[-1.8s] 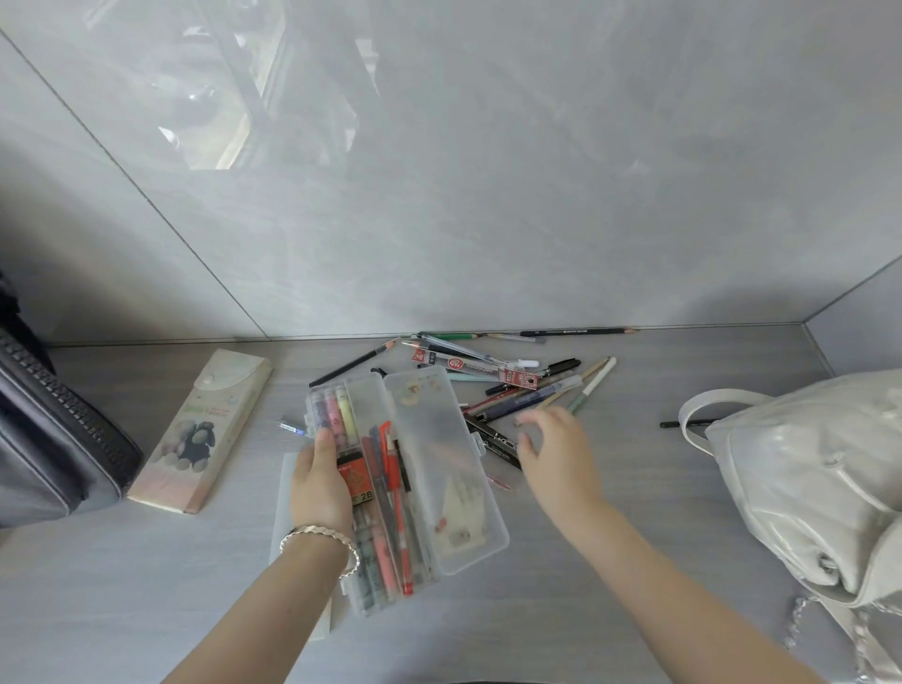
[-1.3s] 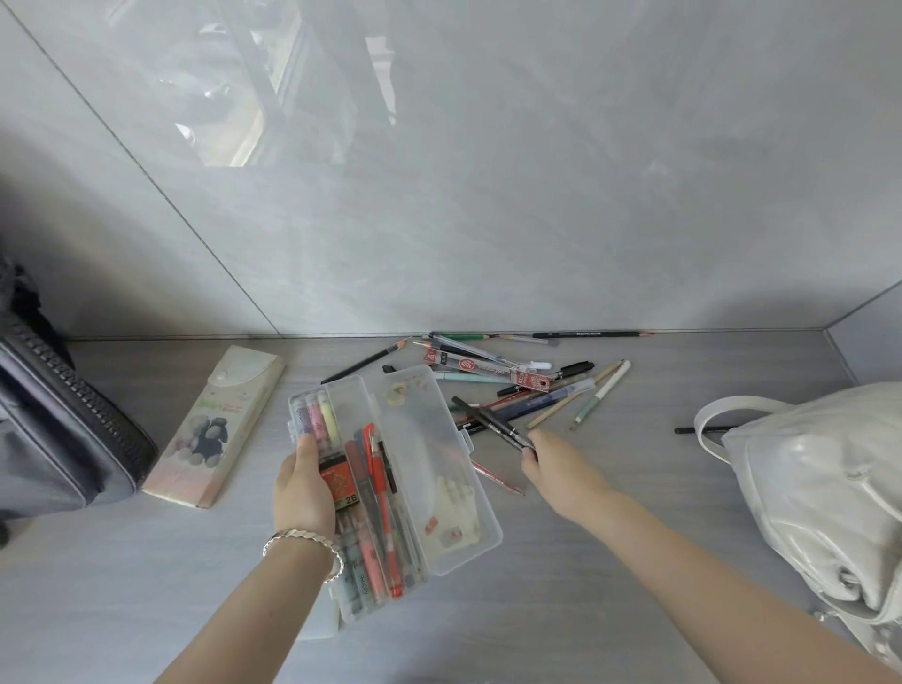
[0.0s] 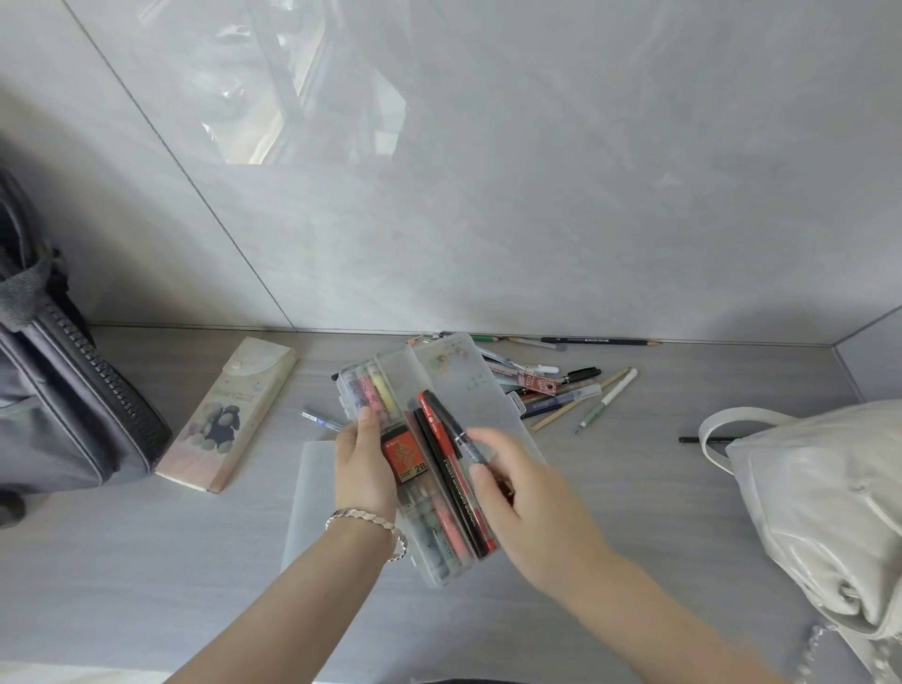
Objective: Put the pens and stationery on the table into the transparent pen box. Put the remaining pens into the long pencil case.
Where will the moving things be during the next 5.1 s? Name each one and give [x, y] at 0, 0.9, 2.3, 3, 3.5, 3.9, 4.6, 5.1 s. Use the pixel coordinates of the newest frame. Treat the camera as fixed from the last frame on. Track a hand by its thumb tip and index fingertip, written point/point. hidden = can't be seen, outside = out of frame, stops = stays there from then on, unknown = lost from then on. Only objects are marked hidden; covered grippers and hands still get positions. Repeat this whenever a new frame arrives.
transparent pen box with stickers: [423, 463] [447, 472] [458, 463] [403, 460] [229, 530] [249, 503] [230, 488] [230, 488]
long cream pencil case with cartoon print: [227, 413] [227, 413] [227, 413] [227, 413] [227, 413] [227, 413] [214, 381] [422, 446]
bunch of black markers: [459, 454] [450, 497] hidden hidden hidden hidden hidden hidden
flat frosted plastic case: [313, 508] [313, 508] [313, 508] [313, 508] [313, 508] [283, 538] [255, 503] [255, 503]
thin red pen refill: hidden hidden hidden hidden [455, 425] [451, 428] [439, 440] [425, 431]
left hand: [363, 401]/[385, 411] [388, 387]/[412, 402] [428, 384]/[468, 403] [457, 468]/[411, 410] [289, 515]/[229, 460] [291, 501]/[223, 442] [253, 399]/[199, 371] [441, 490]/[443, 380]
right hand: [468, 464]/[444, 428] [431, 533]/[421, 391] [437, 490]/[472, 392] [434, 425]/[424, 433] [416, 446]/[405, 454] [429, 449]/[415, 453] [464, 456]/[452, 463] [476, 424]/[507, 360]

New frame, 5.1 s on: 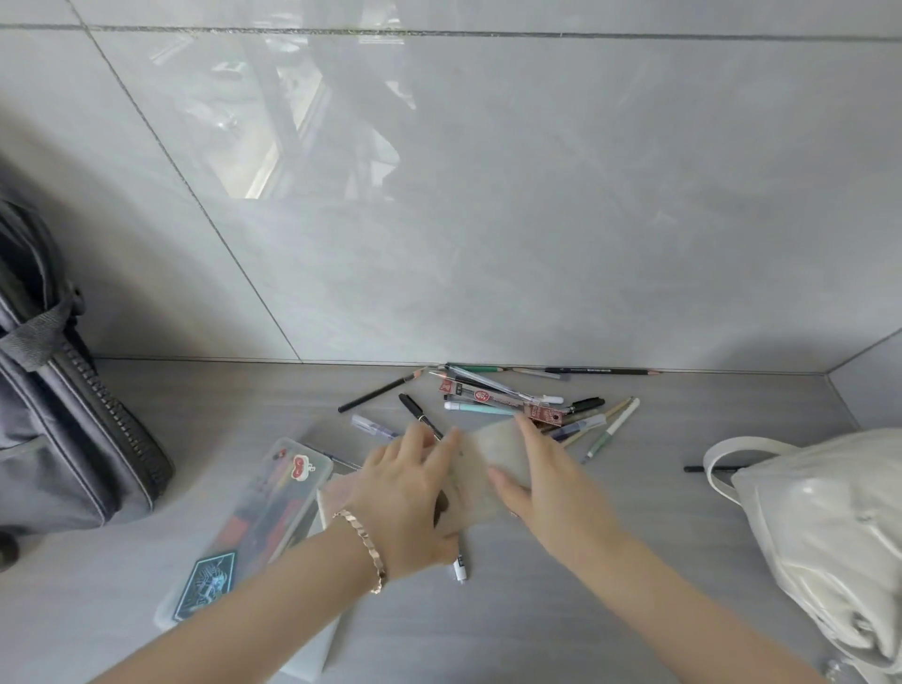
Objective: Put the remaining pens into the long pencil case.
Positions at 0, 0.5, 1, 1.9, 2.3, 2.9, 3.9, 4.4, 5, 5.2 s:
long cream pencil case with cartoon print: [437, 482] [433, 480] [304, 491] [344, 514] [353, 531] [274, 525] [313, 540] [357, 539] [402, 537] [400, 534]
thin red pen refill: [462, 499] [476, 535] stops
black marker: [421, 416] [421, 416] [416, 411] [418, 380] [406, 455] [294, 432] [339, 450] [396, 457] [439, 456] [441, 454]
blue pen with clear cap: [378, 429] [378, 429] [397, 438] [422, 366] [381, 441] [284, 428] hidden hidden hidden hidden
clear pen with blue cap: [338, 460] [338, 460] [338, 460] hidden hidden [362, 463] [434, 500] [541, 462] [529, 512] [539, 466]
thick white pen: [459, 561] [459, 561] [459, 561] [459, 561] [459, 561] [459, 561] [438, 508] [520, 422] [495, 434] [476, 437]
left hand: [456, 527]/[457, 415] [403, 540]/[406, 431] [306, 401]/[308, 431] [365, 423]/[372, 448] [370, 437]/[370, 468] [265, 433]/[271, 468] [315, 445]/[318, 483] [368, 450]/[365, 492] [409, 442]/[402, 485] [406, 440]/[399, 483]
right hand: [490, 459]/[518, 394] [609, 403]/[596, 417] [411, 423]/[433, 402] [430, 390]/[433, 359] [396, 433]/[393, 383] [385, 459]/[389, 450] [441, 504]/[431, 508] [508, 493]/[480, 396] [465, 424]/[470, 460] [476, 406]/[489, 407]

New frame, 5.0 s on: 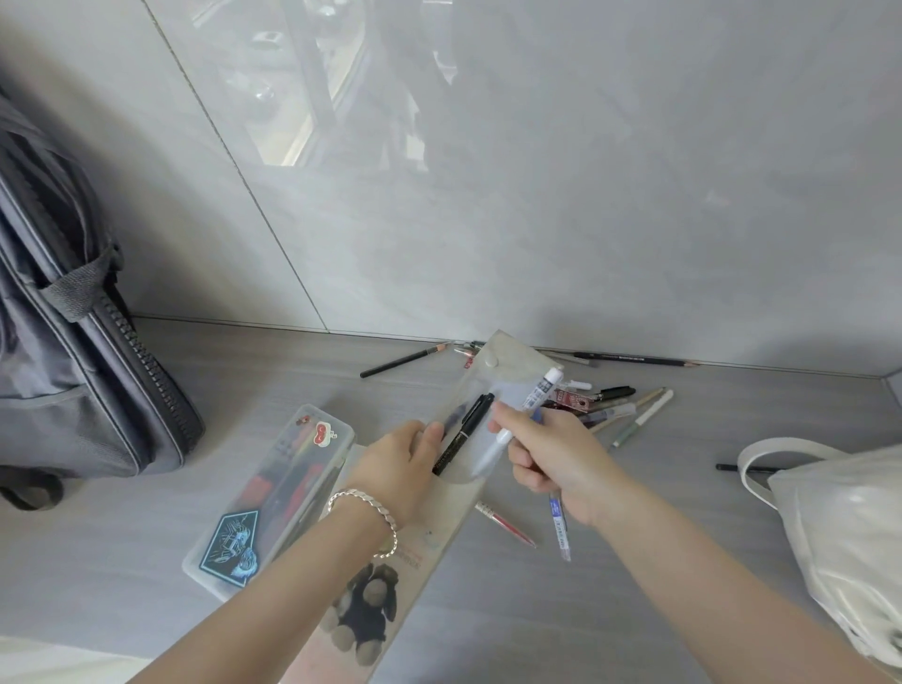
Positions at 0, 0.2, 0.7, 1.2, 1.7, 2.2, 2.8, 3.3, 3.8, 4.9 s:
long cream pencil case with cartoon print: [420, 511] [418, 507] [427, 515] [366, 500] [379, 494] [387, 497] [430, 513] [431, 524] [445, 522] [464, 523]
thin red pen refill: [505, 523] [505, 523] [505, 523] [461, 487] [520, 431] [537, 370] [484, 518] [579, 414] [521, 459] [537, 470]
black marker: [462, 433] [464, 431] [479, 434] [393, 398] [410, 404] [419, 415] [477, 431] [477, 436] [491, 434] [504, 431]
clear pen with blue cap: [552, 496] [567, 450] [508, 420] [398, 405] [416, 409] [424, 420] [491, 433] [481, 447] [498, 449] [508, 446]
thick white pen: [521, 415] [502, 416] [493, 451] [412, 401] [428, 404] [439, 414] [510, 426] [502, 449] [506, 456] [528, 452]
dark blue pen with translucent cap: [579, 416] [579, 416] [579, 416] [579, 416] [579, 416] [543, 436] [490, 465] [508, 473] [521, 477] [535, 475]
plain wooden pencil: [615, 418] [615, 418] [615, 418] [615, 418] [615, 418] [618, 415] [643, 402] stops
left hand: [432, 417]/[423, 459] [429, 414]/[420, 457] [450, 423]/[441, 465] [365, 396]/[372, 428] [384, 400]/[381, 438] [392, 408]/[386, 443] [446, 422]/[442, 458] [443, 428]/[439, 461] [460, 426]/[464, 457] [466, 428]/[467, 464]
right hand: [490, 403]/[493, 440] [504, 384]/[516, 387] [534, 367]/[515, 363] [481, 488]/[483, 464] [533, 442]/[531, 438] [566, 401]/[565, 386] [500, 498]/[457, 489] [575, 379]/[583, 366] [519, 422]/[528, 391] [509, 427]/[542, 406]

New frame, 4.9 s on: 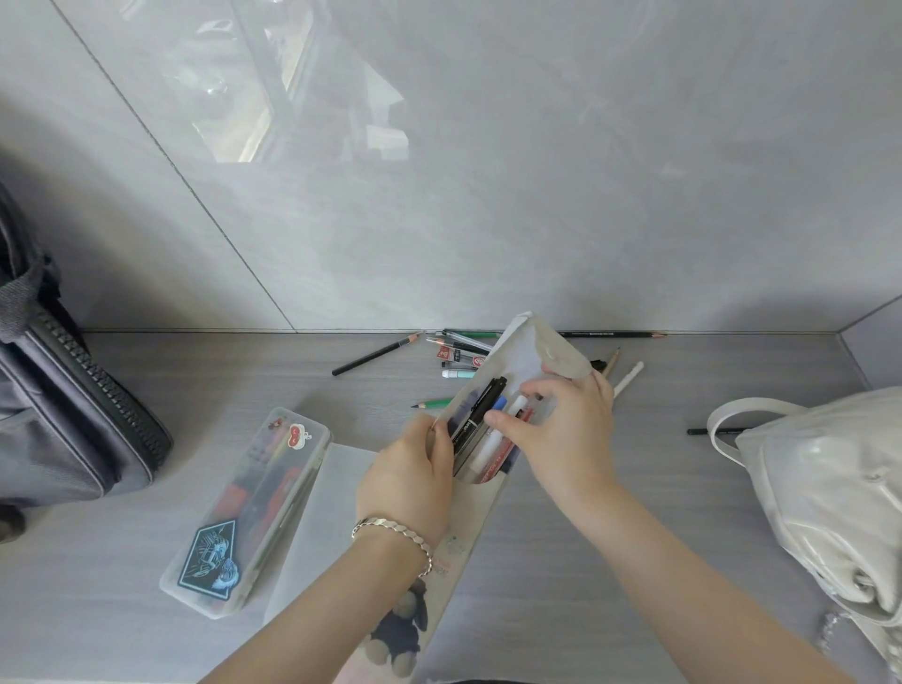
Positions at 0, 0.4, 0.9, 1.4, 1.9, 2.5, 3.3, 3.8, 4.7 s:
long cream pencil case with cartoon print: [443, 511] [449, 500] [450, 513] [462, 510] [451, 514] [456, 513] [455, 472] [488, 483] [448, 458]
thin red pen refill: [503, 451] hidden hidden hidden [515, 456] [512, 437] [508, 416] [505, 411] [500, 403]
black marker: [476, 416] [484, 424] [494, 434] [508, 432] [497, 431] [499, 430] [490, 401] [486, 397] [479, 389]
clear pen with blue cap: [482, 430] [497, 427] [515, 423] [533, 419] hidden hidden hidden hidden hidden
thick white pen: [498, 434] [496, 420] [534, 432] [559, 430] [530, 412] [514, 446] [502, 410] [498, 405] [491, 397]
dark blue pen with translucent cap: [510, 457] hidden hidden hidden [530, 458] [525, 441] [520, 422] [517, 417] [511, 407]
white pen with green grip: [624, 382] [624, 382] [624, 382] [624, 382] [624, 382] [624, 382] [618, 411] [528, 415] [476, 375]
left hand: [438, 416]/[441, 452] [440, 415]/[443, 451] [453, 430]/[452, 468] [469, 422]/[466, 462] [463, 421]/[456, 465] [466, 422]/[462, 462] [463, 390]/[462, 425] [503, 398]/[506, 432] [455, 377]/[447, 417]
right hand: [481, 412]/[513, 388] [491, 390]/[508, 367] [571, 357]/[559, 358] [606, 367]/[608, 368] [566, 356]/[544, 342] [513, 422]/[516, 386] [650, 428]/[636, 409] [551, 418]/[528, 422] [586, 364]/[577, 358]

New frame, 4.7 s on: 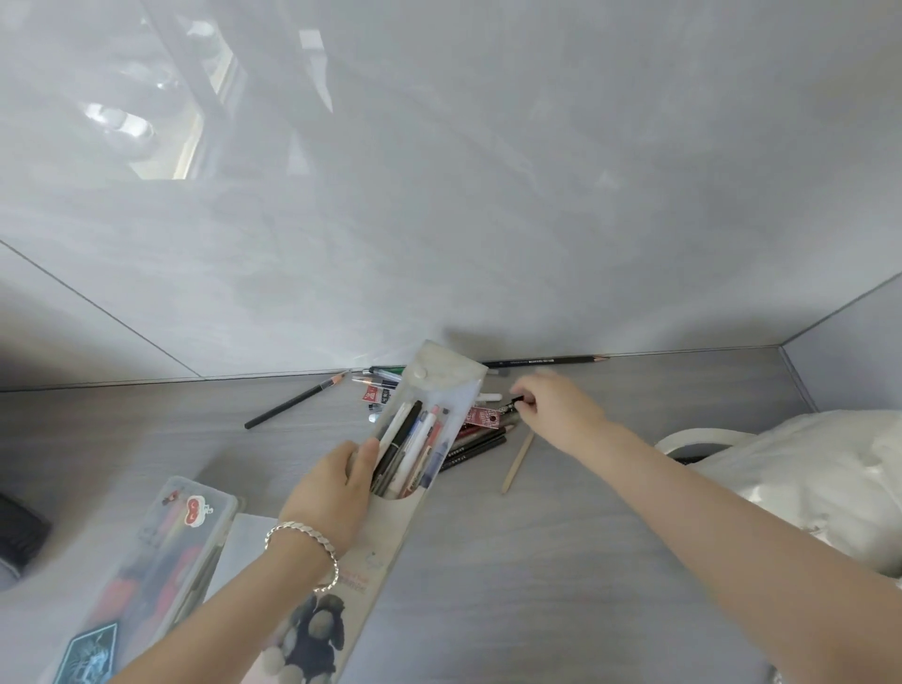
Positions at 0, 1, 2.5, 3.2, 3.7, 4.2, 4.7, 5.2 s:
long cream pencil case with cartoon print: [361, 530] [307, 562] [328, 611] [289, 557] [293, 569] [314, 614] [340, 627] [338, 636]
thin red pen refill: [421, 458] [363, 481] hidden hidden hidden hidden hidden hidden
black marker: [397, 444] [334, 471] hidden [315, 465] [323, 475] hidden hidden hidden
thick white pen: [411, 453] [351, 478] hidden hidden hidden hidden hidden hidden
dark blue pen with translucent cap: [434, 463] [375, 486] hidden hidden hidden hidden hidden hidden
white pen with green grip: [390, 432] [318, 464] hidden [295, 457] [302, 471] [338, 510] stops
black marker: [510, 405] [507, 417] [360, 543] [329, 474] [336, 484] [374, 516] [382, 513] [390, 510]
red-labelled pen refill packet: [458, 412] [458, 412] [458, 412] [441, 407] [452, 332] [419, 507] [405, 550] [442, 545]
slim white pen: [482, 398] [482, 398] [482, 398] [447, 395] [520, 370] [450, 483] [405, 508] [407, 503]
left hand: [368, 434]/[362, 479] [300, 463]/[309, 501] [333, 495]/[334, 538] [275, 465]/[289, 502] [284, 472]/[295, 510] [318, 500]/[319, 542] [347, 515]/[346, 545] [344, 515]/[335, 572]
right hand: [522, 399]/[513, 390] [533, 422]/[534, 411] [369, 511]/[351, 519] [465, 404]/[475, 396] [496, 379]/[469, 350] [500, 473]/[483, 489] [456, 484]/[459, 486] [406, 491]/[404, 489]

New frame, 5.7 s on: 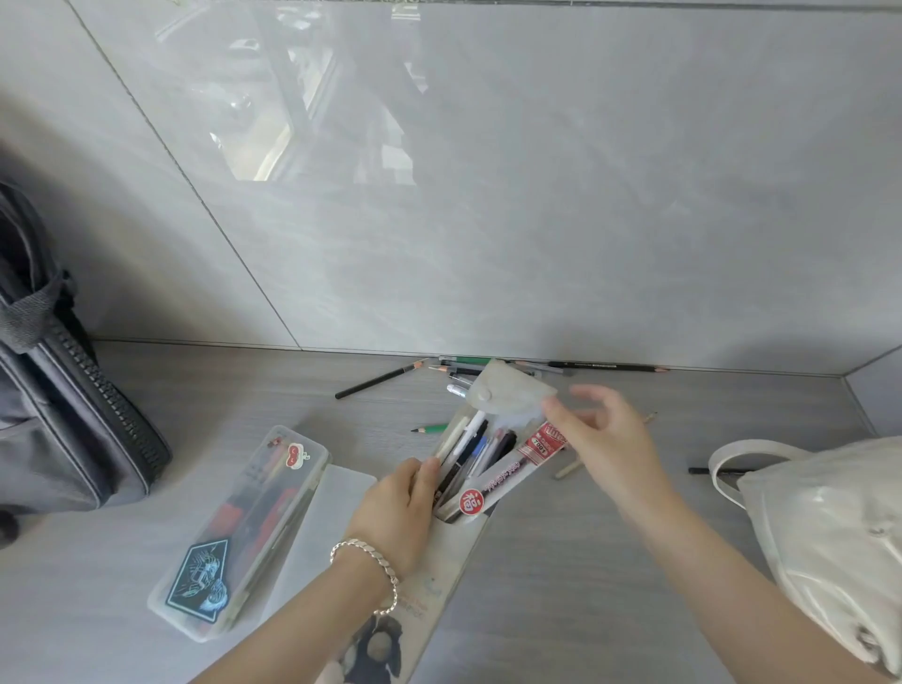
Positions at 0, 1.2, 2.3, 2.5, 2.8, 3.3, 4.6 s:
long cream pencil case with cartoon print: [426, 547] [356, 479] [363, 496] [365, 502] [368, 503] [403, 520] [383, 526]
black marker: [486, 465] [396, 410] [411, 427] [415, 432] [420, 432] [469, 459] hidden
red-labelled pen refill packet: [503, 475] [376, 406] [392, 421] [394, 426] [398, 426] [449, 443] [411, 448]
slim white pen: [462, 443] [365, 382] [380, 398] [383, 403] [389, 403] [439, 420] [407, 423]
bunch of clear gel pens: [495, 384] [495, 384] [505, 399] [506, 401] [525, 390] [567, 367] [430, 446]
left hand: [428, 453]/[423, 498] [330, 399]/[338, 432] [347, 415]/[361, 443] [351, 419]/[362, 452] [355, 419]/[364, 448] [406, 430]/[407, 471] [375, 437]/[387, 479]
right hand: [542, 401]/[559, 390] [515, 376]/[507, 366] [540, 398]/[540, 405] [536, 415]/[544, 409] [541, 398]/[545, 401] [590, 318]/[592, 295] [428, 423]/[435, 400]

